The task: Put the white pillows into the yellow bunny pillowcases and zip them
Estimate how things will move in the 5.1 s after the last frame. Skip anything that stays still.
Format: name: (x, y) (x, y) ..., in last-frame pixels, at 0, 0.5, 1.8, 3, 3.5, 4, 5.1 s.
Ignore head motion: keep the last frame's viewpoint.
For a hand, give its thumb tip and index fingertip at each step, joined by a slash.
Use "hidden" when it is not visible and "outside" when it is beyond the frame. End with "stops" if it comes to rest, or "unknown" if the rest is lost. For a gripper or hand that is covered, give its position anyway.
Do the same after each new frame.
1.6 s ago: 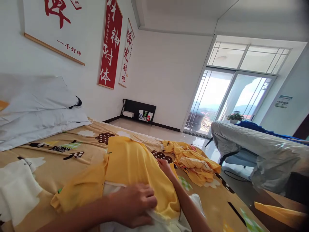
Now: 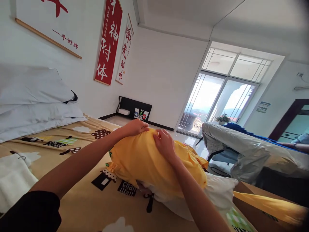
yellow bunny pillowcase: (150, 162) (156, 165) (169, 175) (149, 177) (157, 169) (170, 175) (153, 161)
white pillow: (198, 198) (222, 189) (232, 195) (210, 183) (220, 183) hidden (162, 200)
left hand: (148, 130)/(142, 133) (125, 144)/(124, 138) (145, 145)/(146, 139) (143, 153)/(141, 148) (129, 148)/(130, 133) (155, 149)/(150, 148) (131, 134)/(128, 134)
right hand: (156, 135)/(155, 132) (172, 136)/(169, 139) (190, 160)/(188, 160) (166, 188)/(165, 179) (174, 166)/(172, 157) unknown

